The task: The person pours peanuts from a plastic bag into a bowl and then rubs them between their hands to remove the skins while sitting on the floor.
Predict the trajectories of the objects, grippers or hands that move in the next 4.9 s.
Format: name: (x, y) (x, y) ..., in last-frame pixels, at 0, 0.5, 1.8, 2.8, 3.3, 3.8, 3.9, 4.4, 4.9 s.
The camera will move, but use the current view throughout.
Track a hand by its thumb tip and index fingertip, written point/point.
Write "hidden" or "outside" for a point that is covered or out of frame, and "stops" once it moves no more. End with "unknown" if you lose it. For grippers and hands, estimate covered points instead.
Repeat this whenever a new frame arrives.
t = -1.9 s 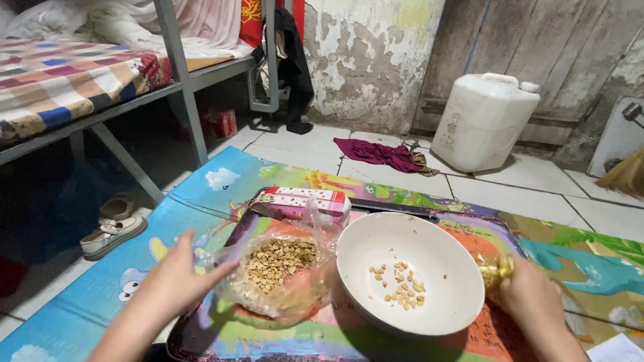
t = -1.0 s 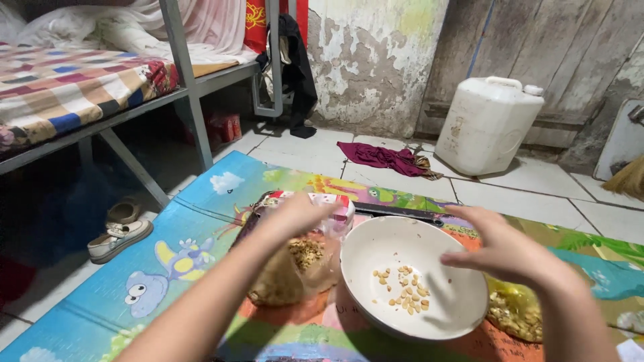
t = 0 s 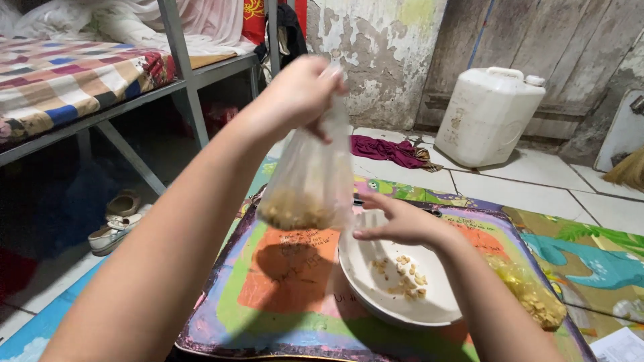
clear plastic bag: (308, 171) (439, 192) (410, 236) (440, 197) (422, 208) (427, 204) (424, 204) (435, 190) (411, 192)
pile of loose peanuts: (297, 211) (458, 228) (400, 279) (407, 282) stops
left hand: (338, 72)/(342, 95) (398, 134)/(390, 142) (393, 201)/(378, 207) (391, 155)/(389, 157) (406, 147)/(405, 175) (416, 144)/(413, 157) (407, 151)/(408, 162) (381, 256)/(391, 241) (381, 239)/(371, 241)
right hand: (359, 237)/(360, 195) (485, 183)/(468, 165) (466, 166)/(459, 166) (484, 150)/(477, 149) (471, 167)/(454, 154) (389, 258)/(409, 276) (402, 254)/(397, 257) (430, 235)/(416, 230) (425, 225)/(415, 227)

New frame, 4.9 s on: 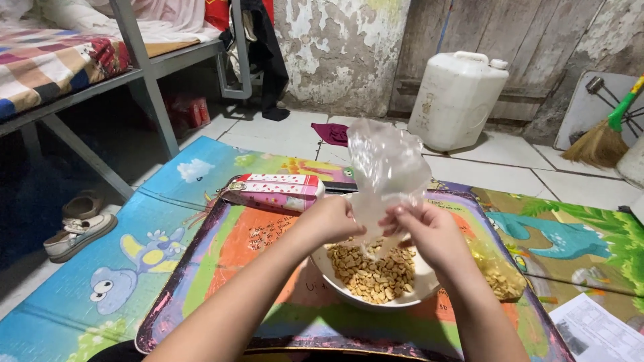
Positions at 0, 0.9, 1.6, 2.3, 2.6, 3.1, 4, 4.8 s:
clear plastic bag: (387, 179) (360, 186) (376, 183) (352, 168) (274, 183) (244, 198) (207, 254) (206, 257)
yellow plastic bag of peanuts: (497, 274) (497, 274) (497, 274) (497, 274) (497, 274) (470, 264) (216, 137) (232, 260)
left hand: (358, 227)/(348, 229) (374, 200)/(345, 144) (331, 148)/(328, 171) (290, 179)/(308, 126) (250, 126)/(230, 140) (228, 152)/(226, 154) (186, 267)/(156, 284) (169, 171)/(154, 174)
right hand: (400, 211)/(390, 213) (362, 174)/(356, 169) (420, 223)/(433, 220) (430, 108)/(426, 63) (442, 138)/(448, 86) (478, 256)/(471, 235) (250, 95)/(247, 106) (238, 256)/(237, 254)

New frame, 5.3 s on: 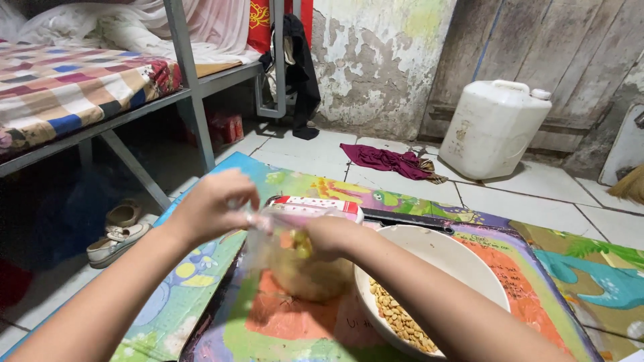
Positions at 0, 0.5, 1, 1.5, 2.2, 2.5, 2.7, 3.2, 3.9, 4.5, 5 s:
clear plastic bag: (292, 256) (307, 256) (304, 252) stops
pile of loose peanuts: (401, 318) (401, 318) (428, 337) (433, 332) (436, 323) (435, 321) (428, 320) (426, 325) (426, 339) (436, 317) (436, 314)
left hand: (273, 228)/(252, 208) (284, 258)/(286, 208) (394, 328)/(403, 304) (413, 355)/(404, 284) (431, 328)/(407, 266) (407, 324)/(404, 294) (410, 294)/(408, 278) (413, 343)/(405, 275) (386, 301)/(394, 286) (394, 289)/(397, 283) (416, 331)/(411, 285)
right hand: (307, 262)/(276, 213) (401, 238)/(401, 230) (424, 316)/(415, 300) (427, 351)/(420, 295) (424, 324)/(427, 276) (443, 316)/(430, 288) (445, 282)/(438, 279) (431, 341)/(421, 295) (429, 317)/(412, 289) (433, 293)/(419, 285) (434, 335)/(426, 294)

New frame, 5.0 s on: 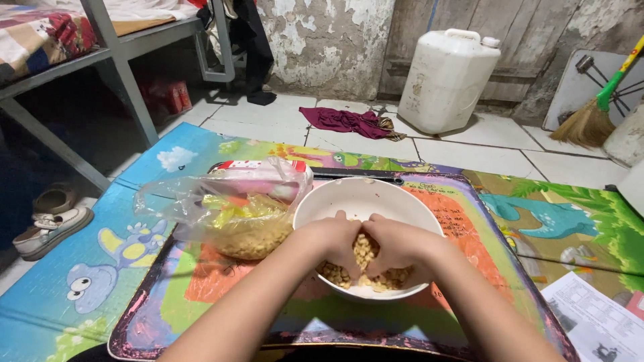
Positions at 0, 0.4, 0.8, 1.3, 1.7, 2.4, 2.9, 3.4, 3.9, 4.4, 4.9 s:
left hand: (359, 281)/(356, 238) (334, 230)/(345, 225) (342, 297)/(346, 245) (332, 233)/(351, 227) (351, 296)/(348, 239) (351, 291)/(346, 234) (339, 237)/(341, 233) (348, 295)/(347, 241) (333, 229)/(355, 218) (335, 272)/(344, 243) (359, 249)/(349, 230)
right hand: (376, 283)/(370, 244) (387, 229)/(359, 214) (383, 298)/(363, 240) (379, 238)/(359, 225) (372, 291)/(359, 236) (373, 295)/(360, 237) (384, 235)/(361, 229) (373, 292)/(365, 246) (383, 233)/(363, 230) (384, 272)/(367, 253) (367, 274)/(363, 237)

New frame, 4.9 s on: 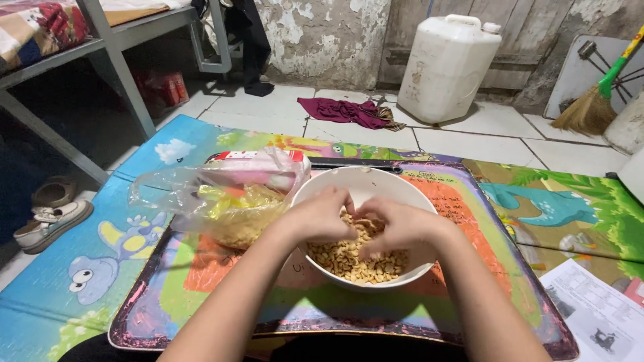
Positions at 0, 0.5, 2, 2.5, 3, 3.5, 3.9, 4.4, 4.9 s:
left hand: (358, 233)/(347, 215) (337, 239)/(338, 235) (343, 264)/(343, 233) (352, 243)/(345, 229) (332, 240)/(340, 232) (363, 279)/(348, 226) (334, 248)/(338, 240) (363, 263)/(346, 214) (342, 245)/(335, 236)
right hand: (365, 258)/(362, 222) (372, 236)/(356, 222) (371, 258)/(363, 242) (379, 236)/(361, 232) (371, 249)/(360, 233) (362, 273)/(359, 230) (369, 250)/(364, 237) (367, 285)/(353, 226) (372, 243)/(357, 232)

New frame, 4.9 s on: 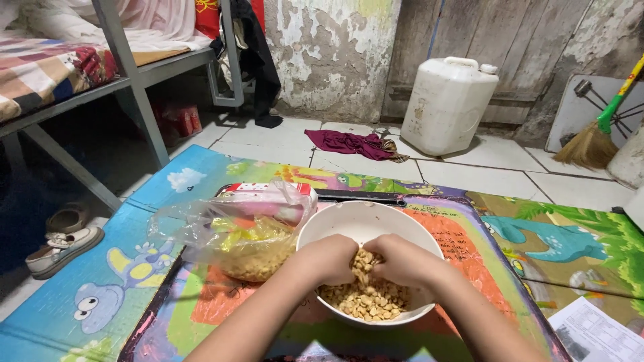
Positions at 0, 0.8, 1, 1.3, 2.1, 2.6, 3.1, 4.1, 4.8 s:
left hand: (348, 278)/(342, 269) (335, 281)/(343, 277) (347, 261)/(350, 261) (369, 319)/(348, 259) (375, 316)/(351, 256) (337, 273)/(342, 272) (335, 284)/(352, 254) (356, 309)/(352, 273) (366, 322)/(352, 262)
right hand: (378, 277)/(364, 265) (386, 288)/(369, 271) (386, 270)/(372, 263) (380, 311)/(362, 259) (375, 304)/(363, 257) (382, 277)/(368, 268) (397, 294)/(367, 259) (383, 306)/(373, 278) (378, 326)/(364, 274)

